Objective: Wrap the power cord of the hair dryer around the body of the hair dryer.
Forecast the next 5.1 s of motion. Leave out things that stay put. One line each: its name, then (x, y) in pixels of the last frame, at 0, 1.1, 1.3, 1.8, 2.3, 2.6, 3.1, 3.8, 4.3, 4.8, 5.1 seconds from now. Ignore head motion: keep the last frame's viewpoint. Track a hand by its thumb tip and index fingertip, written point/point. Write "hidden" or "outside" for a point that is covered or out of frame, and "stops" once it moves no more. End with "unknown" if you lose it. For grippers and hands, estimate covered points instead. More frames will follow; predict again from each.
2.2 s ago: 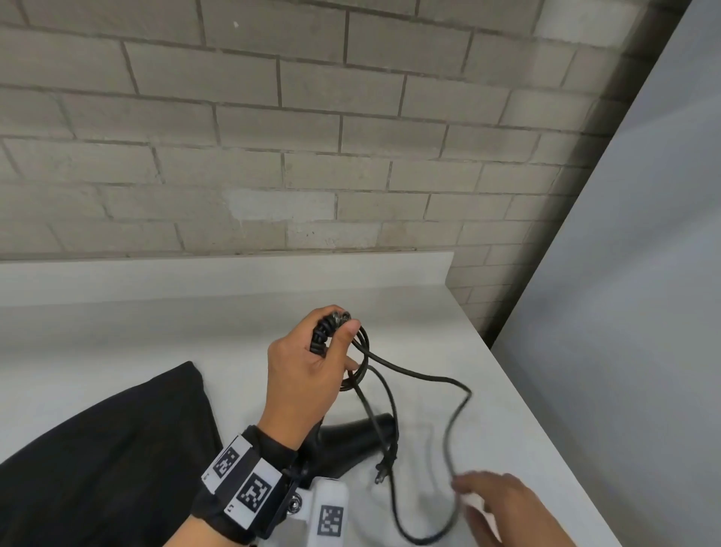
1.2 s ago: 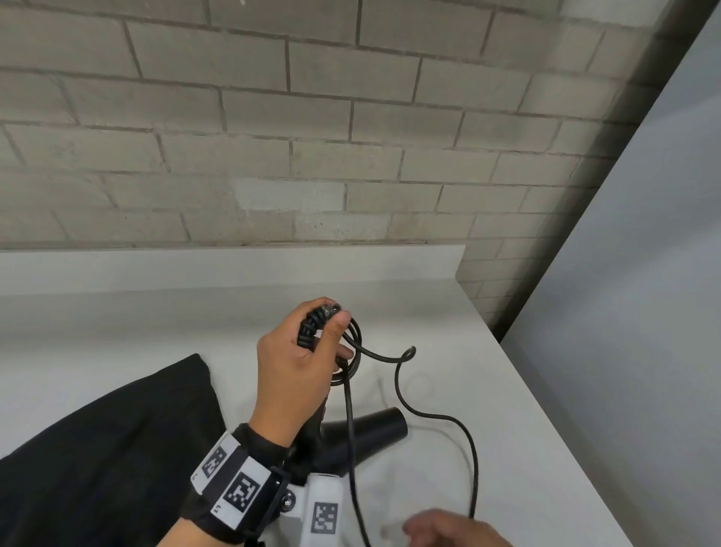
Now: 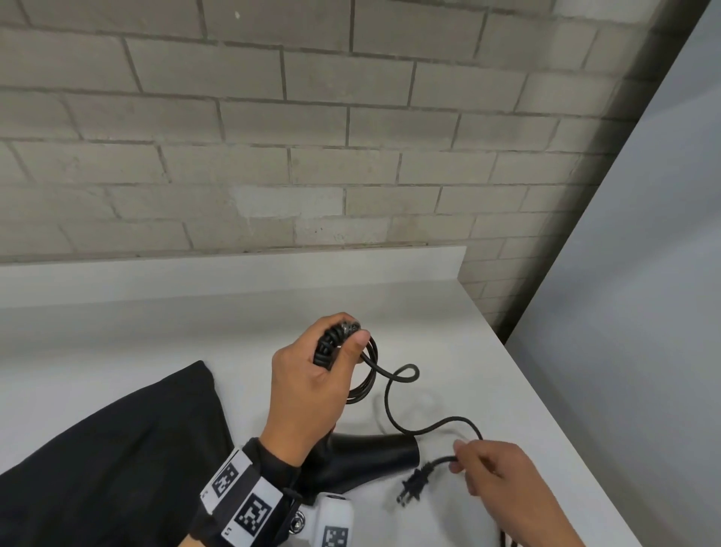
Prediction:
black hair dryer: (338, 462) (335, 468) (326, 472) (325, 481) (314, 485) (320, 488) (320, 492) (339, 480) (344, 470) (343, 465) (328, 448)
black power cord: (370, 370) (355, 374) (355, 376) (348, 380) (343, 366) (342, 363) (344, 367) (364, 364) (383, 367) (373, 363) (353, 353)
left hand: (361, 334)/(360, 325) (384, 371)/(356, 324) (375, 358)/(356, 330) (339, 342)/(340, 332) (331, 331)/(330, 305) (328, 324)/(333, 301) (338, 330)/(336, 323) (346, 326)/(343, 324) (366, 328)/(360, 326) (354, 323)/(350, 320) (329, 313)/(328, 311)
right hand: (453, 445)/(455, 477) (369, 306)/(358, 312) (368, 296)/(356, 302) (366, 345)/(349, 346) (343, 378)/(341, 369) (339, 378)/(348, 355) (338, 377)/(328, 394) (377, 380)/(372, 377) (451, 346)/(403, 353) (378, 390)/(371, 388) (464, 370)/(416, 376)

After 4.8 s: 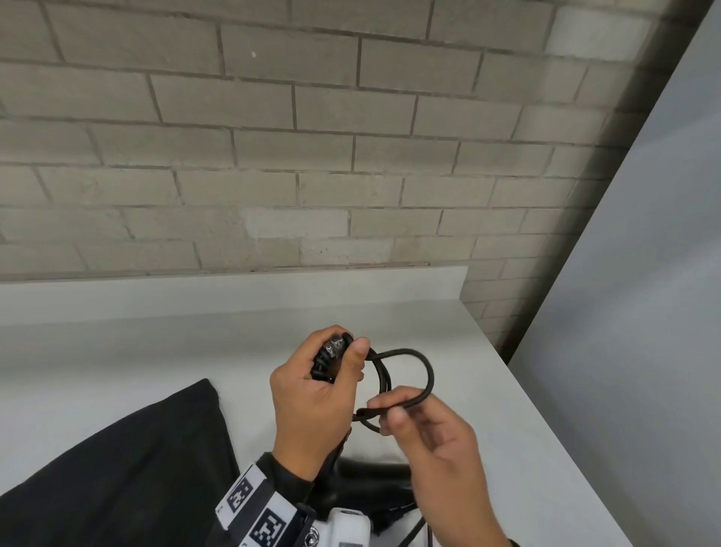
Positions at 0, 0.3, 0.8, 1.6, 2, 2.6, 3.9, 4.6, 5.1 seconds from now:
black hair dryer: (351, 483) (337, 465) (348, 485) (338, 478) (342, 484) (355, 495) (355, 485) (346, 501) (339, 493)
black power cord: (381, 381) (361, 371) (377, 385) (343, 370) (357, 379) (387, 406) (354, 375) (374, 386) (363, 375)
left hand: (363, 342)/(358, 339) (338, 332)/(336, 330) (364, 341)/(356, 341) (324, 325)/(318, 328) (347, 338)/(336, 334) (382, 361)/(369, 357) (334, 330)/(328, 338) (364, 350)/(351, 353) (346, 340)/(336, 342)
right hand: (386, 408)/(378, 406) (469, 389)/(422, 395) (388, 450)/(387, 441) (469, 537)/outside (374, 442)/(364, 442) (407, 489)/(395, 513) (463, 530)/(447, 532) (434, 441)/(406, 433) (486, 407)/(486, 439)

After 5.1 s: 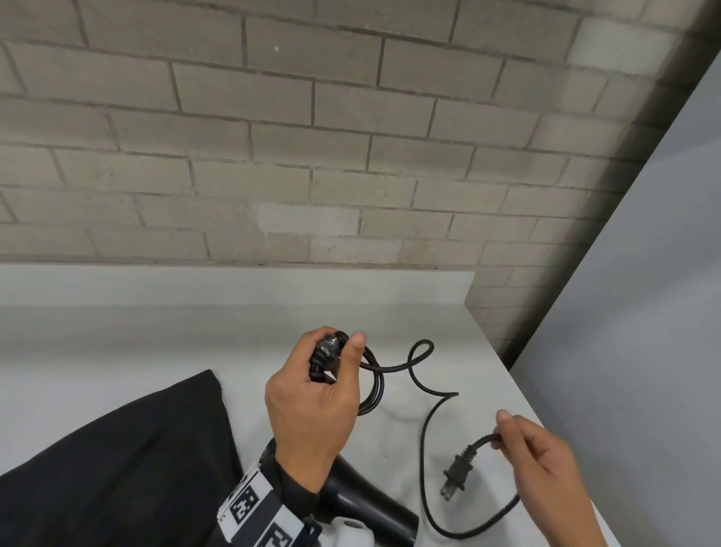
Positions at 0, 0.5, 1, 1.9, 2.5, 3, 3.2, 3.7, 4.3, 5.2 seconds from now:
black hair dryer: (347, 491) (348, 500) (334, 509) (332, 514) (330, 512) (327, 507) (331, 509) (337, 516) (342, 508) (332, 495)
black power cord: (372, 374) (381, 389) (395, 410) (394, 421) (386, 409) (386, 408) (384, 400) (378, 407) (393, 410) (369, 391)
left hand: (359, 338)/(348, 340) (371, 350)/(360, 348) (378, 373)/(377, 363) (394, 392)/(383, 379) (380, 373)/(379, 355) (380, 370)/(393, 372) (377, 359)/(385, 376) (370, 365)/(368, 376) (378, 362)/(380, 354) (345, 338)/(343, 343)
right hand: (493, 414)/(491, 445) (409, 399)/(404, 384) (402, 349)/(394, 354) (387, 372)/(374, 381) (369, 424)/(383, 428) (371, 421)/(382, 419) (378, 410)/(405, 390) (388, 383)/(389, 423) (412, 401)/(405, 414) (480, 473)/(449, 454)

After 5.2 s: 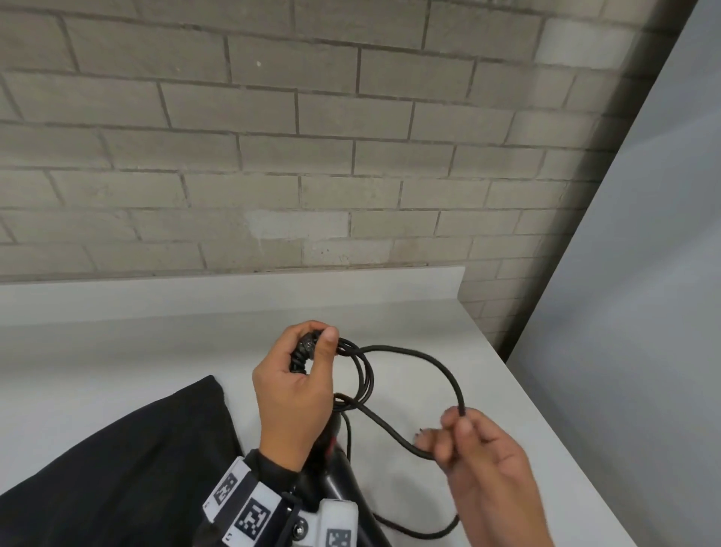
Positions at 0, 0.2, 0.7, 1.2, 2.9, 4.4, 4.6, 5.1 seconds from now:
black hair dryer: (331, 474) (328, 485) (344, 493) (325, 468) (354, 459) (333, 459) (342, 467) (344, 471)
black power cord: (360, 376) (366, 385) (379, 390) (341, 367) (394, 367) (366, 376) (377, 381) (380, 387)
left hand: (337, 329)/(335, 334) (343, 342)/(343, 341) (362, 350)/(360, 349) (315, 322)/(314, 327) (371, 339)/(366, 337) (348, 330)/(342, 328) (356, 342)/(355, 336) (380, 376)/(361, 343)
right hand: (464, 440)/(438, 430) (504, 441)/(469, 441) (365, 440)/(371, 416) (449, 526)/(462, 546) (414, 486)/(395, 468) (445, 450)/(450, 479) (438, 437)/(435, 412) (404, 352)/(394, 351)

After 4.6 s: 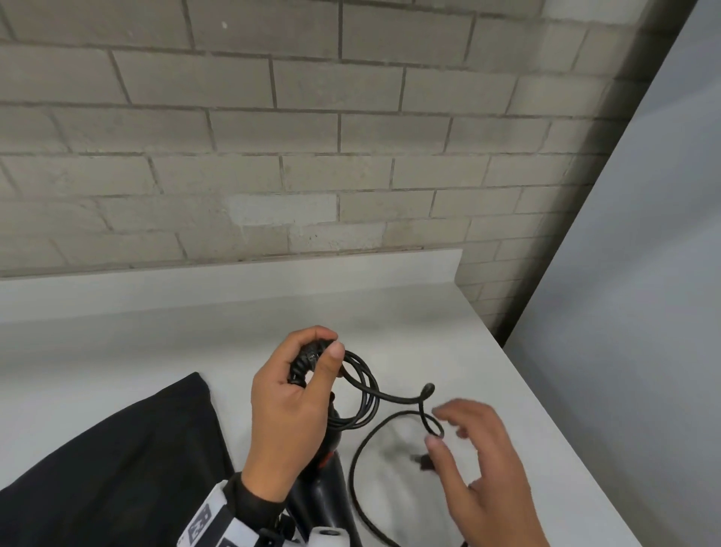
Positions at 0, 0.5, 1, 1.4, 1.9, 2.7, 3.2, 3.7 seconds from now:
black power cord: (360, 391) (363, 400) (363, 407) (360, 403) (368, 389) (363, 384) (359, 374) (374, 393)
left hand: (337, 349)/(337, 340) (363, 388)/(342, 350) (362, 379)/(345, 361) (350, 361)/(340, 349) (356, 359)/(356, 357) (342, 341)/(341, 350) (336, 336)/(345, 339) (364, 358)/(357, 354)
right hand: (430, 445)/(427, 420) (390, 360)/(379, 358) (359, 346)/(357, 352) (368, 391)/(342, 397) (350, 412)/(352, 406) (380, 357)/(379, 403) (370, 397)/(363, 392) (429, 351)/(399, 384)

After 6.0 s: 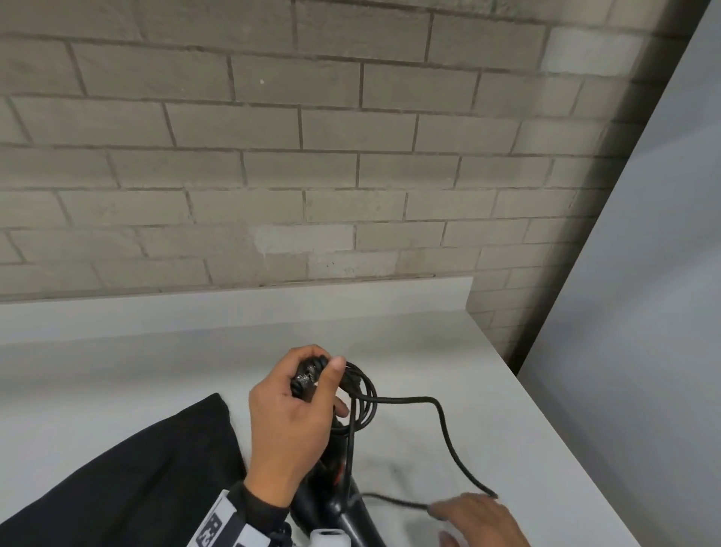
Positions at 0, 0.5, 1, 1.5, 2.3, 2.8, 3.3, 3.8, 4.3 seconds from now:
black hair dryer: (332, 498) (329, 499) (321, 497) (327, 504) (322, 521) (320, 527) (330, 532) (345, 533) (340, 524)
black power cord: (360, 398) (359, 403) (346, 394) (356, 406) (366, 430) (361, 426) (371, 411) (369, 402) (377, 417)
left hand: (340, 363)/(333, 361) (345, 358)/(332, 365) (321, 363)/(316, 361) (340, 366)/(332, 370) (374, 411)/(353, 393) (342, 395)/(338, 389) (366, 378)/(360, 384) (355, 375)/(355, 387) (366, 377)/(364, 357)
right hand: outside/(426, 538) (371, 496)/(371, 515) (455, 497)/(468, 507) (390, 429)/(381, 416) (353, 349)/(361, 353) (371, 389)/(354, 409) (357, 437)/(355, 426) (355, 430)/(353, 416) (399, 390)/(408, 416)

